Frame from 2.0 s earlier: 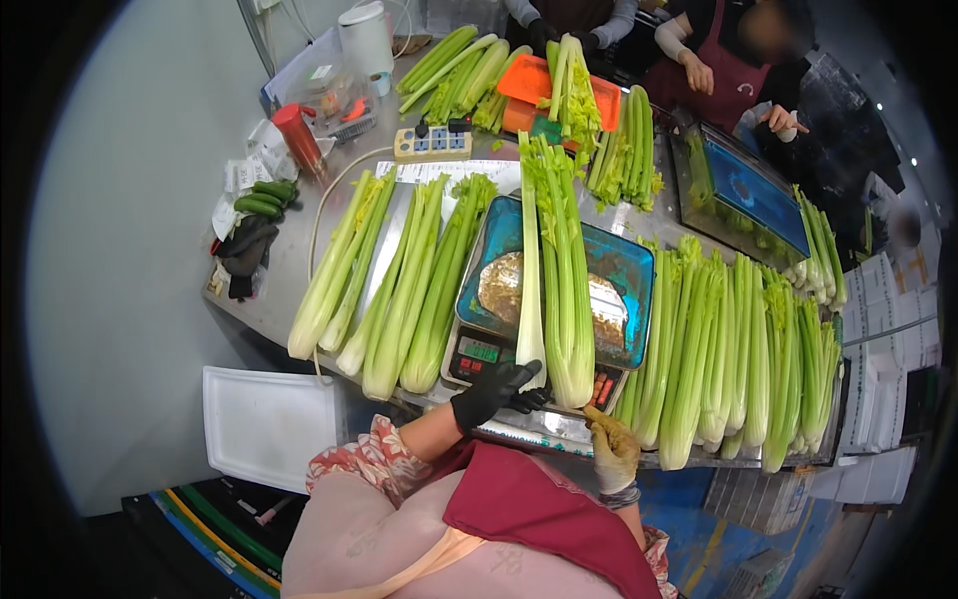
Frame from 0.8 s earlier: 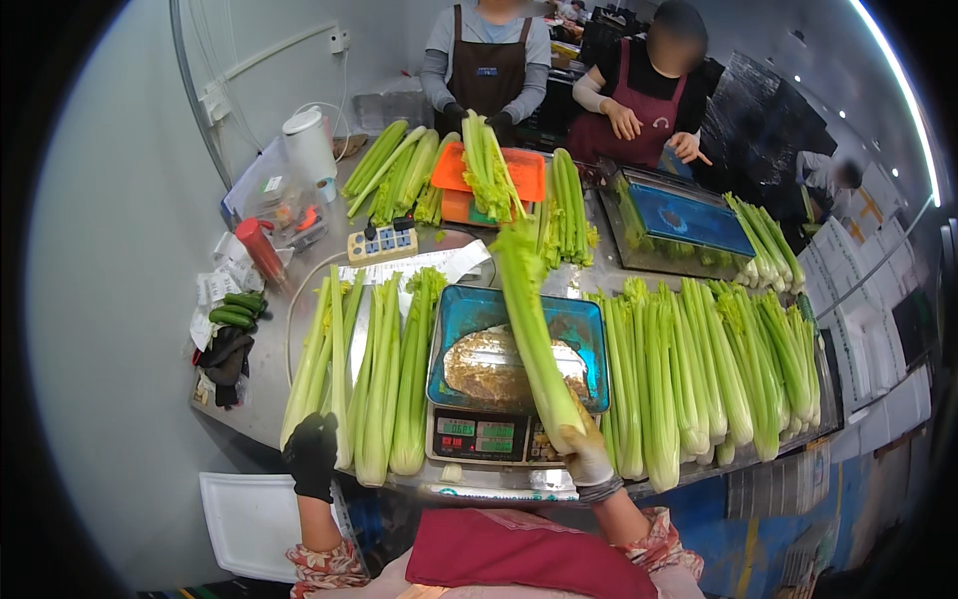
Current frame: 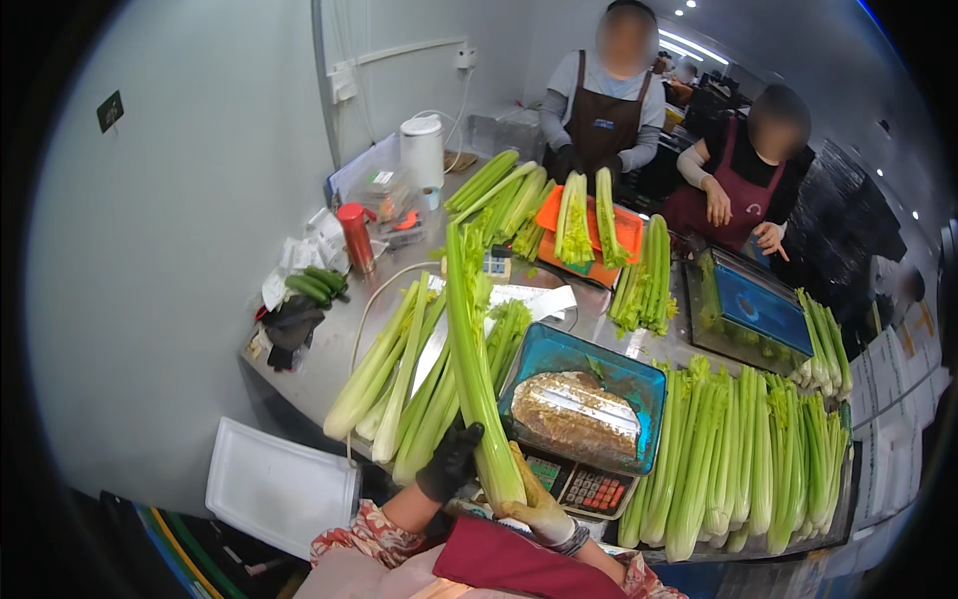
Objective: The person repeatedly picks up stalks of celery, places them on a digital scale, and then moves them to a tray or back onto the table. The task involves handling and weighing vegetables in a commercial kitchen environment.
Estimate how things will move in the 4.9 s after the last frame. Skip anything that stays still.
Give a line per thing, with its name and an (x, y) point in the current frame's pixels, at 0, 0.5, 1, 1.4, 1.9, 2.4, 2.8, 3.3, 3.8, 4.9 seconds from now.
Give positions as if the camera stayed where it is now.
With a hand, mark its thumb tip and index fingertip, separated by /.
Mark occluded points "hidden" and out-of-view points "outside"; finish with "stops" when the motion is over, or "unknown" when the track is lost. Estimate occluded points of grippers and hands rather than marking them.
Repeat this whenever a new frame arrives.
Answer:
thick leafy celery bunch: (473, 367) (421, 363) (429, 362) (436, 363) (511, 415) (511, 415) (511, 415) hidden hidden hidden
left hand: (481, 425)/(500, 414) (426, 401)/(412, 373) (404, 410)/(386, 366) (417, 394)/(409, 368) (626, 517)/(632, 488) (664, 515)/(682, 478) (680, 463)/(686, 438) (742, 480)/(749, 457) (797, 501)/(801, 485) (823, 512)/(813, 497)
right hand: (506, 501)/(515, 448) (540, 498)/(530, 484) (549, 505)/(542, 488) (658, 531)/(692, 515) (717, 511)/(696, 500) (730, 545)/(730, 533) (771, 552)/(766, 546) (799, 520)/(820, 513) (831, 508)/(821, 505) (826, 533)/(815, 515)

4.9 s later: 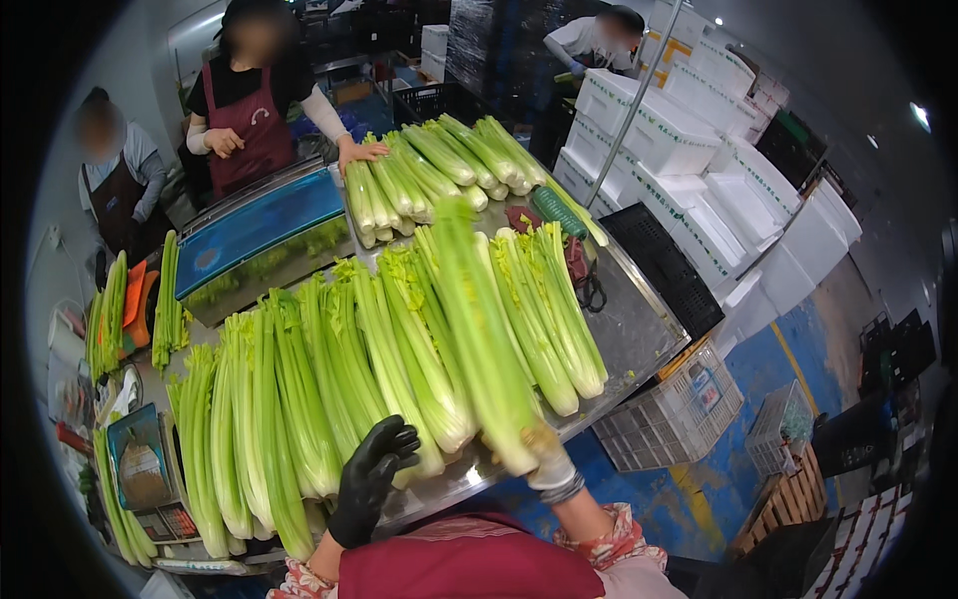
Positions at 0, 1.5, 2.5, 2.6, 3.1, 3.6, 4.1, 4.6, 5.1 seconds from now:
pale celery bunch: (479, 337) (319, 439) (375, 407) (340, 408) (304, 462) (324, 432) (301, 450) (220, 589) (165, 539)
slim yellowish celery bunch: hidden (496, 250) (548, 289) (548, 289) (548, 289) (548, 289) hidden hidden hidden
green leafy celery bunch: hidden (555, 314) (555, 314) (555, 314) (575, 308) (582, 309) (512, 268) (224, 568) (167, 523)
left hand: (395, 458)/(397, 421) (332, 498)/(324, 470) (306, 385)/(322, 333) (297, 395)/(291, 346) (289, 453)/(265, 414) (319, 422)/(298, 391) (325, 439)/(318, 412) (230, 593)/(208, 571) (151, 520)/(138, 501)
right hand: (528, 441)/(498, 409) (490, 168)/(491, 169) (517, 381)/(514, 328) (539, 350)/(556, 306) (599, 327)/(592, 314) (594, 326)/(587, 321) (539, 317)/(501, 294) (258, 588)/(237, 573) (175, 542)/(172, 528)

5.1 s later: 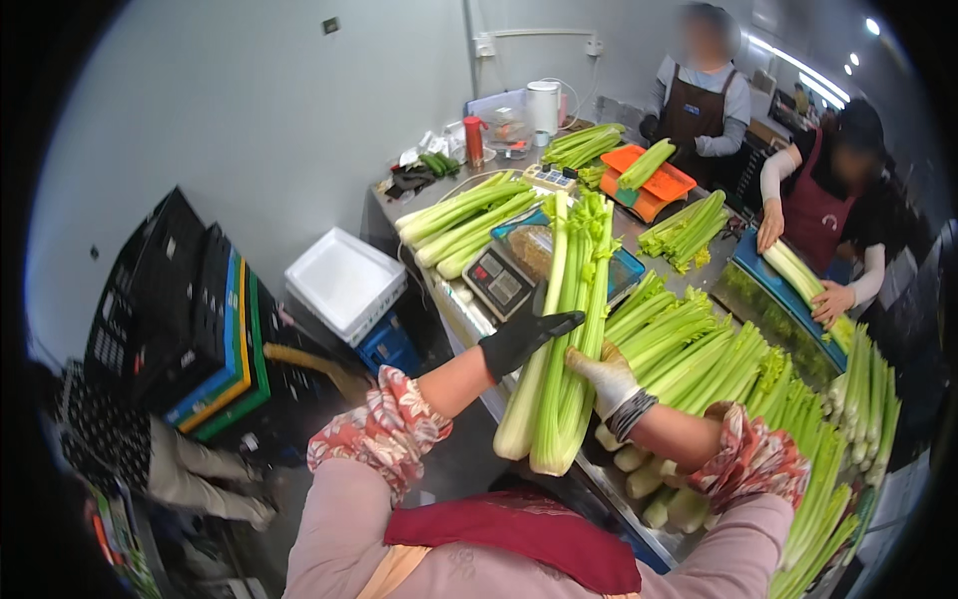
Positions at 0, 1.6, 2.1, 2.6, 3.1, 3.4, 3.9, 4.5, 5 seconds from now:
pale celery bunch: (545, 329) (559, 240) (559, 240) (561, 236) (537, 228) (564, 213) (555, 197) (604, 238) (672, 251)
green leafy celery bunch: (579, 337) (587, 255) (587, 255) (583, 252) (555, 226) (548, 217) (540, 208) (585, 246) (659, 257)
left hand: (579, 318)/(573, 287) (458, 197)/(472, 205) (502, 214)/(523, 225) (553, 242)/(564, 245) (544, 233)/(563, 245) (530, 237)/(553, 246) (518, 228)/(557, 243) (567, 276)/(587, 290) (629, 278)/(651, 279)
right hand: (565, 352)/(568, 341) (580, 318)/(585, 321) (596, 306)/(606, 307) (570, 273)/(597, 274) (534, 237)/(570, 233) (510, 236)/(567, 225) (511, 245)/(563, 247) (559, 271)/(585, 271) (639, 292)/(664, 290)

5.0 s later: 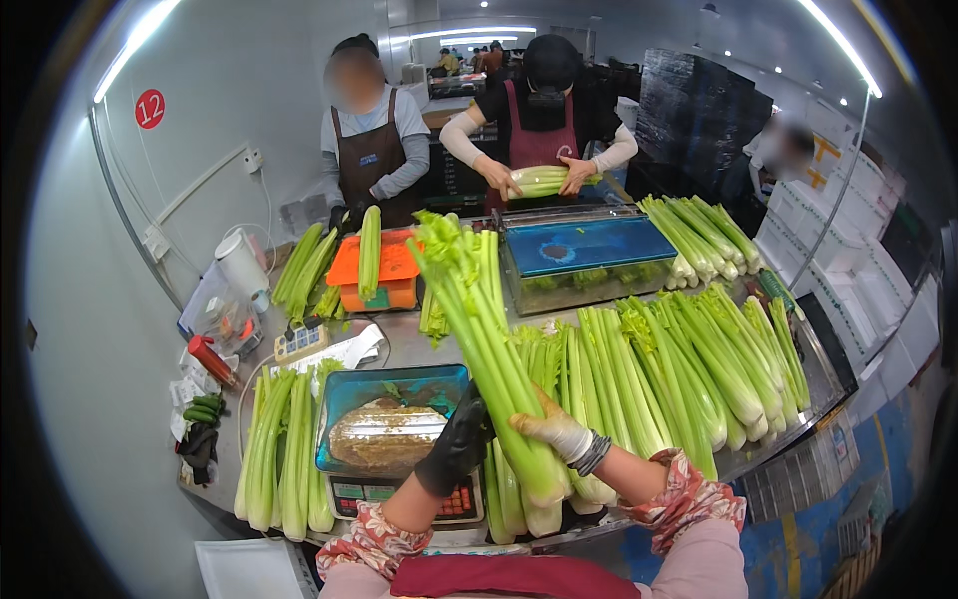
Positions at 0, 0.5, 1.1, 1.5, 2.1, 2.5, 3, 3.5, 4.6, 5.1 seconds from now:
pale celery bunch: (494, 352) (445, 360) (398, 376) (378, 415) (391, 425) (387, 431) (371, 425) (368, 417) (391, 397) (361, 414)
green leafy celery bunch: (486, 367) (445, 385) (397, 410) (374, 442) (405, 442) (406, 454) (370, 482) (335, 482) (242, 424) (240, 434)
left hand: (483, 413)/(494, 386) (458, 430)/(456, 410) (441, 447)/(442, 426) (427, 465)/(430, 442) (424, 467)/(423, 443) (429, 474)/(426, 449) (433, 481)/(427, 454) (390, 477)/(404, 450) (322, 443)/(359, 415) (312, 441)/(340, 417)
right hand: (508, 420)/(510, 380) (485, 454)/(493, 384) (475, 474)/(459, 399) (453, 486)/(428, 421) (458, 491)/(436, 429) (464, 499)/(437, 430) (471, 516)/(445, 434) (438, 481)/(433, 429) (426, 457)/(437, 419) (376, 478)/(386, 465)

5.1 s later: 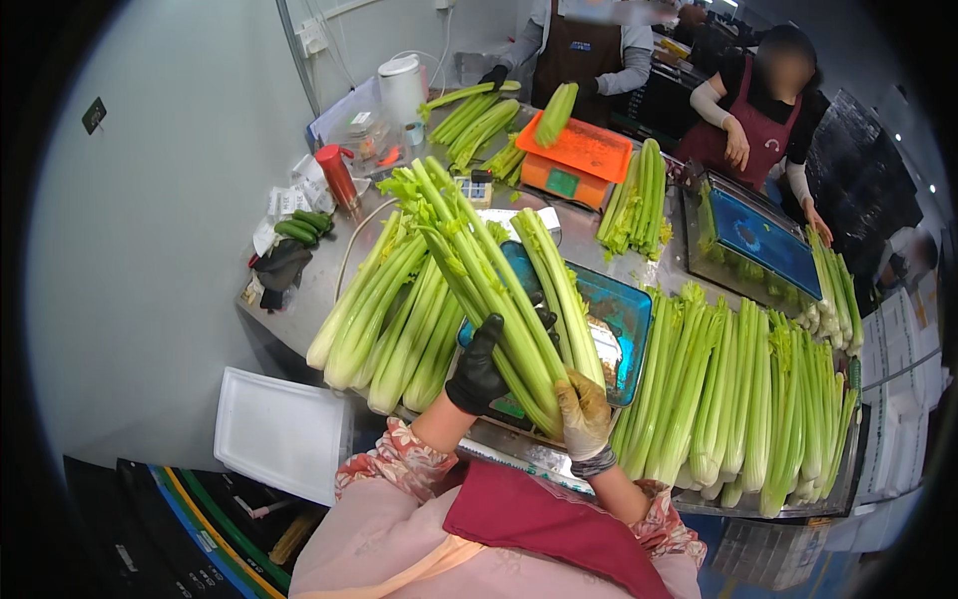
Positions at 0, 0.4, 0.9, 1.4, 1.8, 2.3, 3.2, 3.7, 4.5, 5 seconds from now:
pale celery bunch: (566, 307) (566, 303) (565, 298) (562, 308) (572, 317) (598, 314) (600, 301) (610, 293) (623, 334) (623, 334)
green leafy celery bunch: (494, 299) (475, 297) (463, 296) (477, 321) (509, 319) (525, 318) (573, 316) stops
single long celery stalk: hidden hidden hidden hidden hidden hidden hidden (503, 294) (378, 289) (389, 307)
left hand: (498, 316)/(535, 300) (495, 311)/(547, 299) (533, 320)/(542, 310) (510, 326)/(527, 315) (497, 339)/(508, 325) (519, 346)/(518, 336) (574, 356)/(558, 323) (548, 352)/(557, 356) (398, 312)/(401, 314) (389, 329)/(371, 315)
right hand: (559, 385)/(559, 370) (580, 370)/(554, 372) (571, 379)/(560, 371) (564, 387)/(555, 363) (534, 409)/(559, 358) (631, 394)/(624, 370) (626, 424)/(590, 394) (601, 398)/(589, 376) (634, 402)/(645, 385) (646, 413)/(634, 407)

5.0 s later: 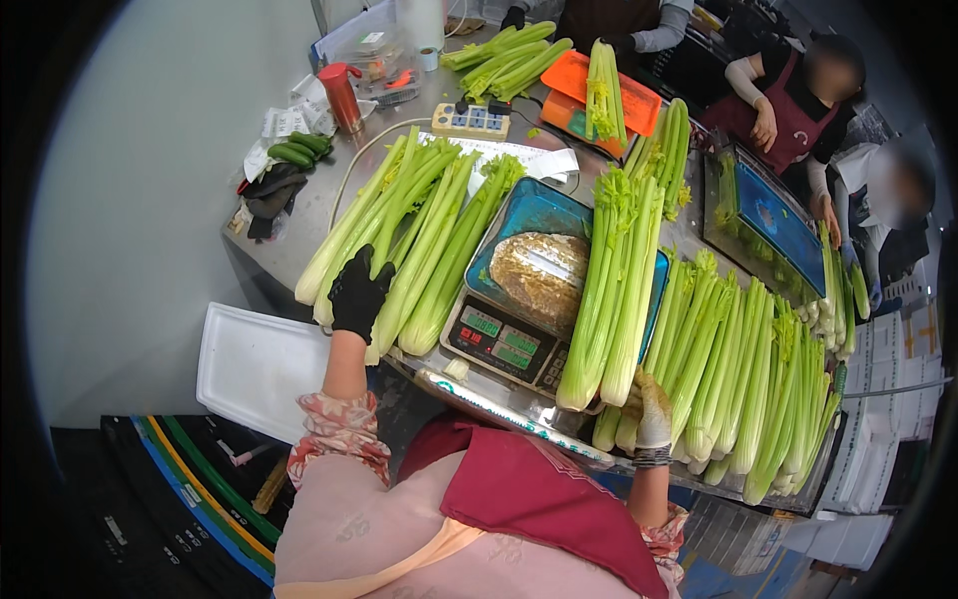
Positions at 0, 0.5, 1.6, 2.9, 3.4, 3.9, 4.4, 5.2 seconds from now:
pale celery bunch: (635, 292) (631, 291) (787, 246) (800, 240) stops
green leafy celery bunch: (600, 292) (594, 286) (775, 223) (800, 224) stops
left hand: (387, 264)/(367, 248) (564, 367)/(564, 331) (770, 227)/(764, 209) (654, 347)/(661, 338) (692, 370)/(690, 360) (754, 423)/(739, 409) (783, 421)/(768, 399) (833, 459)/(825, 447)
right hand: (650, 379)/(636, 370) (620, 364)/(584, 357) (774, 233)/(758, 227) (730, 206)/(713, 208) (731, 448)/(735, 402) (788, 467)/(788, 462) (791, 473)/(794, 470) (805, 482)/(796, 473)

